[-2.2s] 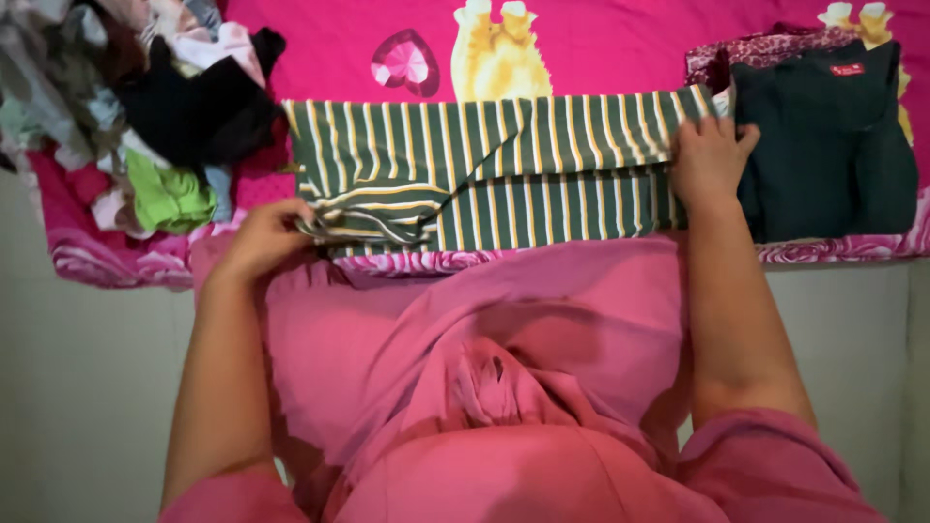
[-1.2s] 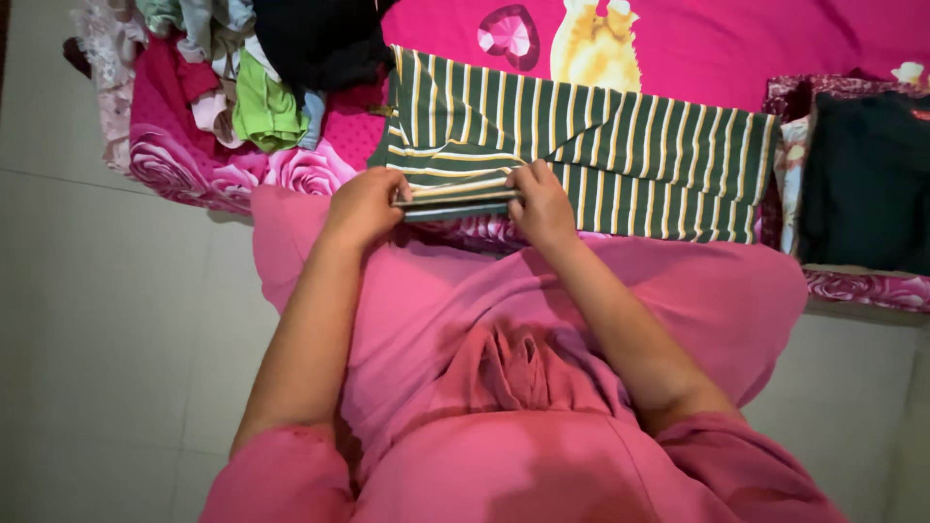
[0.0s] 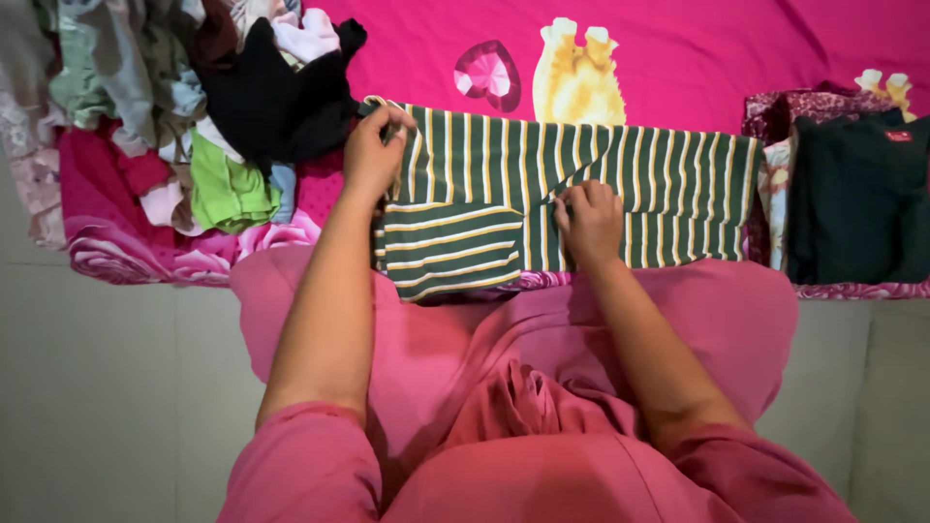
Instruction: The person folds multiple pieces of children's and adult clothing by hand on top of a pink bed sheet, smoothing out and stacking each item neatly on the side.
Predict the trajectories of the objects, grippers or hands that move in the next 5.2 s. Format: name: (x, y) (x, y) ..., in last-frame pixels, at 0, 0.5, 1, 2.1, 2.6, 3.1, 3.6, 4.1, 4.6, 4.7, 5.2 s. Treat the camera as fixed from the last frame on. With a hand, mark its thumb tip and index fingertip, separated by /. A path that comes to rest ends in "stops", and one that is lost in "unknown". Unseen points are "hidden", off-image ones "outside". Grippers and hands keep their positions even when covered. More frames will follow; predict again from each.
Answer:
green striped shirt: (564, 199) (562, 200) (563, 200) (567, 197) (566, 194) (568, 194) (575, 194) (552, 183) (549, 179) stops
left hand: (399, 136)/(402, 118) (382, 129)/(369, 89) (374, 119)/(364, 78) (414, 115)/(439, 162) (418, 126)/(410, 147) (406, 157)/(378, 138) (470, 174)/(430, 112) (452, 155)/(416, 108) (543, 171)/(536, 127) (539, 172)/(536, 128) (555, 199)/(549, 154)
right hand: (558, 204)/(567, 200) (577, 190)/(604, 161) (569, 165)/(614, 133) (538, 149)/(536, 160) (530, 146)/(537, 158) (511, 166)/(537, 129) (482, 216)/(497, 161) (691, 167)/(733, 154) (674, 170)/(709, 146) (686, 183)/(725, 164) (687, 171)/(705, 158)

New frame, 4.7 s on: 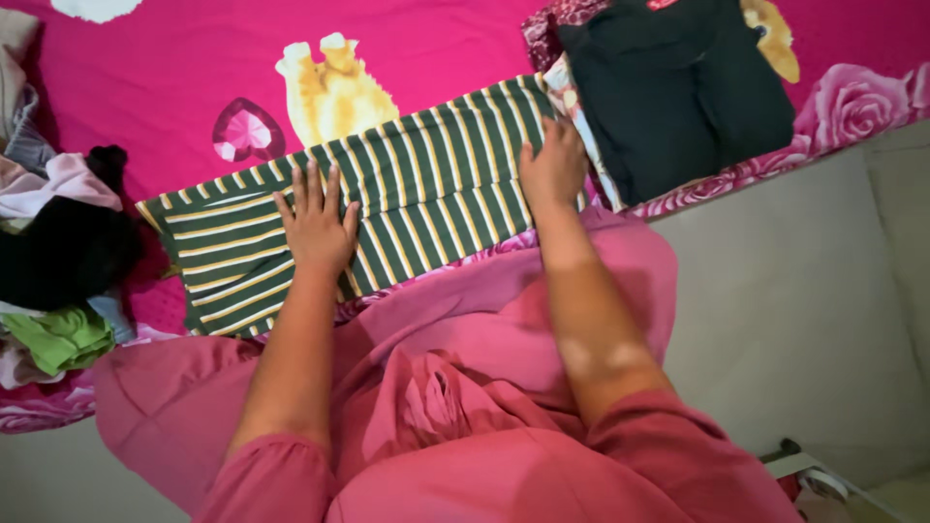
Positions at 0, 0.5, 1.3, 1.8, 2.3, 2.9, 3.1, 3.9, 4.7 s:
green striped shirt: (372, 205) (356, 211) (294, 239) (302, 234) (314, 219) (326, 247) (318, 250) (332, 224) (318, 218)
left hand: (356, 203)/(331, 164) (368, 227)/(343, 188) (248, 247)/(253, 231) (249, 251)/(226, 237) (293, 278)/(228, 238) (233, 209)/(216, 204) (212, 214)/(184, 203) (298, 203)/(263, 169) (295, 202)/(259, 167)
right hand: (520, 147)/(549, 112) (506, 138)/(526, 115) (392, 199)/(401, 177) (404, 186)/(415, 175) (423, 235)/(428, 227) (353, 283)/(345, 230) (342, 275)/(333, 224) (394, 140)/(395, 126) (350, 173)/(352, 129)

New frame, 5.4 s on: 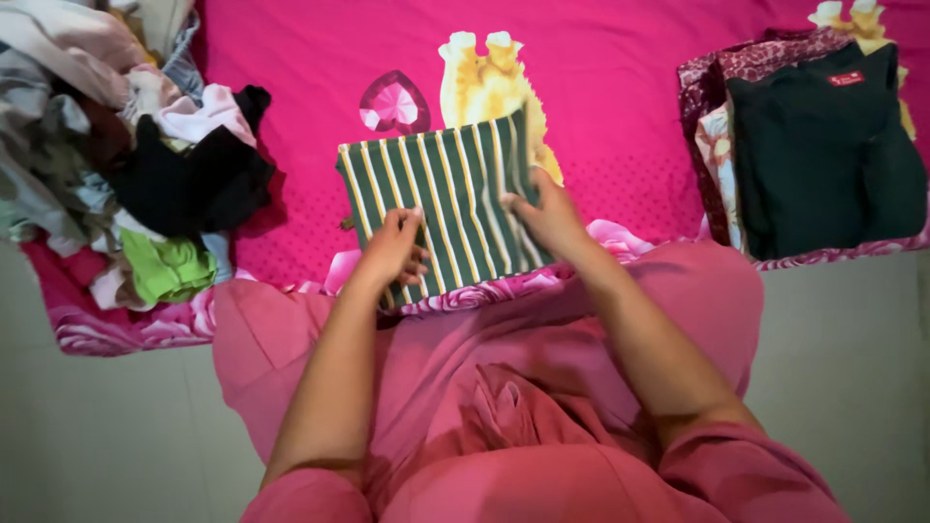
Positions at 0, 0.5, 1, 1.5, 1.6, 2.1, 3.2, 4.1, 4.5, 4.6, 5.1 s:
green striped shirt: (450, 208) (435, 167) (433, 186) (439, 176) (439, 176) (439, 176) (435, 179) (858, 189) outside (878, 169) (866, 170)
left hand: (414, 204)/(414, 210) (341, 181)/(368, 177) (403, 235)/(364, 206) (431, 210)/(417, 175) (432, 196)/(423, 162) (406, 118)/(386, 76) (405, 234)/(350, 210) (722, 87)/(740, 97) (789, 196)/(770, 205) (756, 221)/(733, 229) (748, 252)/(742, 245)
right hand: (507, 198)/(519, 184) (475, 294)/(463, 286) (436, 254)/(441, 215) (438, 227)/(447, 179) (437, 214)/(440, 167) (441, 128)/(468, 76) (492, 234)/(531, 196) (898, 96)/(889, 74) outside (880, 195)/(886, 183) (878, 206)/(892, 207)

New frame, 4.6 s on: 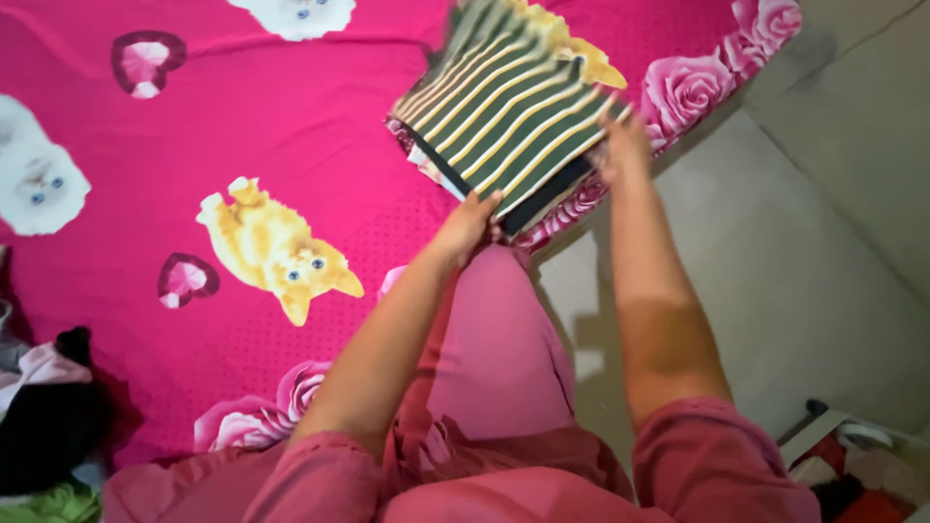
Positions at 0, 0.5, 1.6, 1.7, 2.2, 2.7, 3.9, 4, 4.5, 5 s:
green striped shirt: (509, 113) (523, 112) (488, 111) stops
black bunny-print T-shirt: (46, 429) (46, 429) (46, 429) (46, 429) (46, 429) (18, 406) (242, 313) (233, 319) (206, 446) (224, 264)
left hand: (499, 185)/(497, 197) (527, 208)/(528, 202) (314, 311)/(320, 297) (285, 318)/(291, 303) (114, 378)/(115, 374) (101, 390)/(106, 394) (254, 325)/(201, 316) (258, 335)/(194, 320) (197, 417)/(176, 400) (219, 316)/(169, 296)
right hand: (600, 108)/(606, 93) (621, 112)/(637, 105) (406, 217)/(430, 178) (352, 270)/(362, 226) (323, 347)/(296, 300) (329, 343)/(301, 297) (338, 296)/(346, 275) (331, 317)/(336, 300) (330, 327)/(330, 308) (320, 220)/(318, 183)

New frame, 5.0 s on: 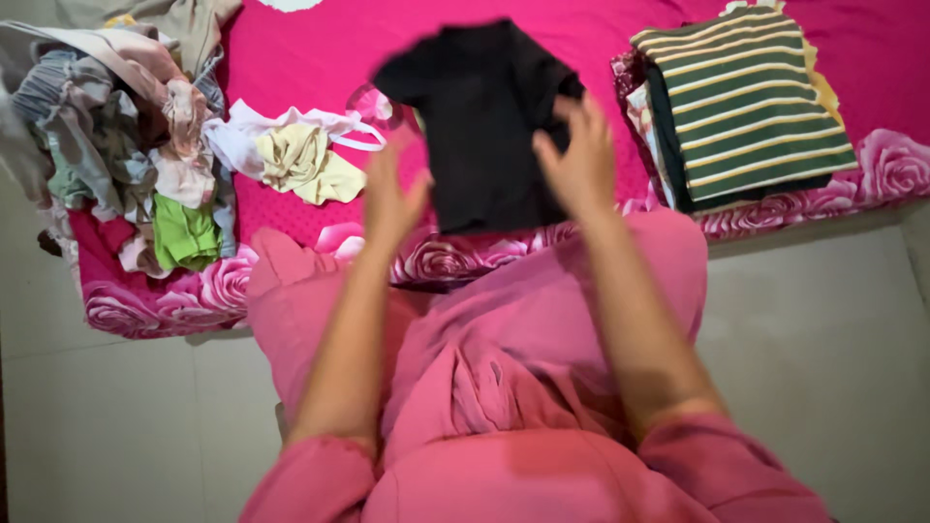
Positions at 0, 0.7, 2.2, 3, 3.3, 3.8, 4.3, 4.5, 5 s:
black bunny-print T-shirt: (487, 128) (502, 127) (490, 207) (473, 251) (469, 257) (565, 256) (507, 256) (474, 246) (493, 240)
left hand: (427, 176)/(408, 136) (466, 240)/(478, 227) (484, 259)/(485, 240) (452, 265)/(456, 238) (437, 242)/(436, 223) (541, 330)/(548, 283) (474, 235)/(482, 232) (425, 199)/(421, 218) (434, 257)/(446, 237)
right hand: (543, 142)/(564, 110) (510, 217)/(513, 213) (525, 221)/(561, 206) (509, 248)/(507, 231) (490, 267)/(495, 243) (549, 200)/(556, 182) (480, 245)/(474, 211) (488, 247)/(478, 222) (619, 157)/(629, 163)

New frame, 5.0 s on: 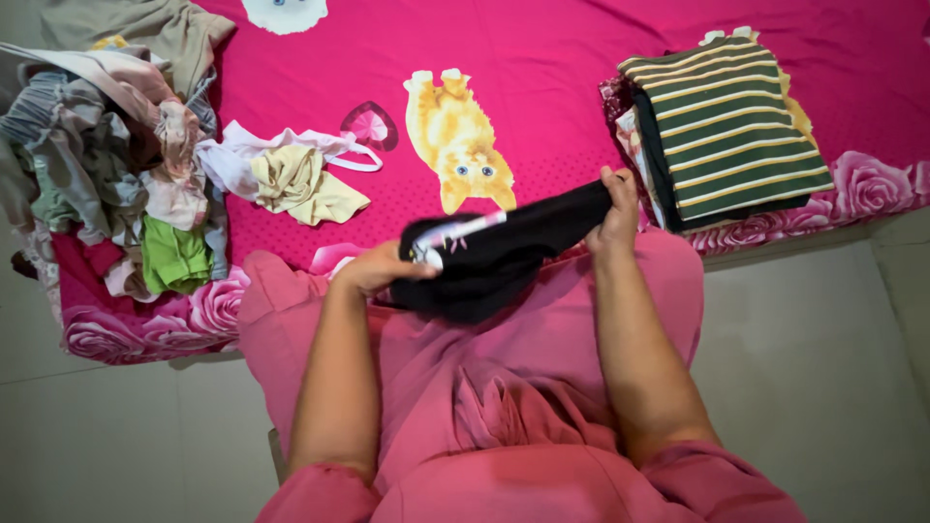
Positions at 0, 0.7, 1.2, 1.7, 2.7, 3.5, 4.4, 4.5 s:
black bunny-print T-shirt: (487, 254) (441, 236) (460, 233) (455, 230) (486, 206) (518, 241) (417, 183) (415, 178)
left hand: (430, 271)/(441, 252) (436, 264)/(444, 234) (443, 256)/(453, 237) (414, 216)/(445, 213) (406, 202)/(410, 186) (416, 224)/(405, 210) (391, 237)/(382, 223) (394, 247)/(387, 230)
right hand: (606, 172)/(615, 178) (459, 266)/(463, 242) (526, 209)/(514, 202) (503, 222)/(510, 202) (584, 174)/(612, 166) (658, 140)/(653, 116) (510, 216)/(521, 200) (514, 212)/(519, 198)

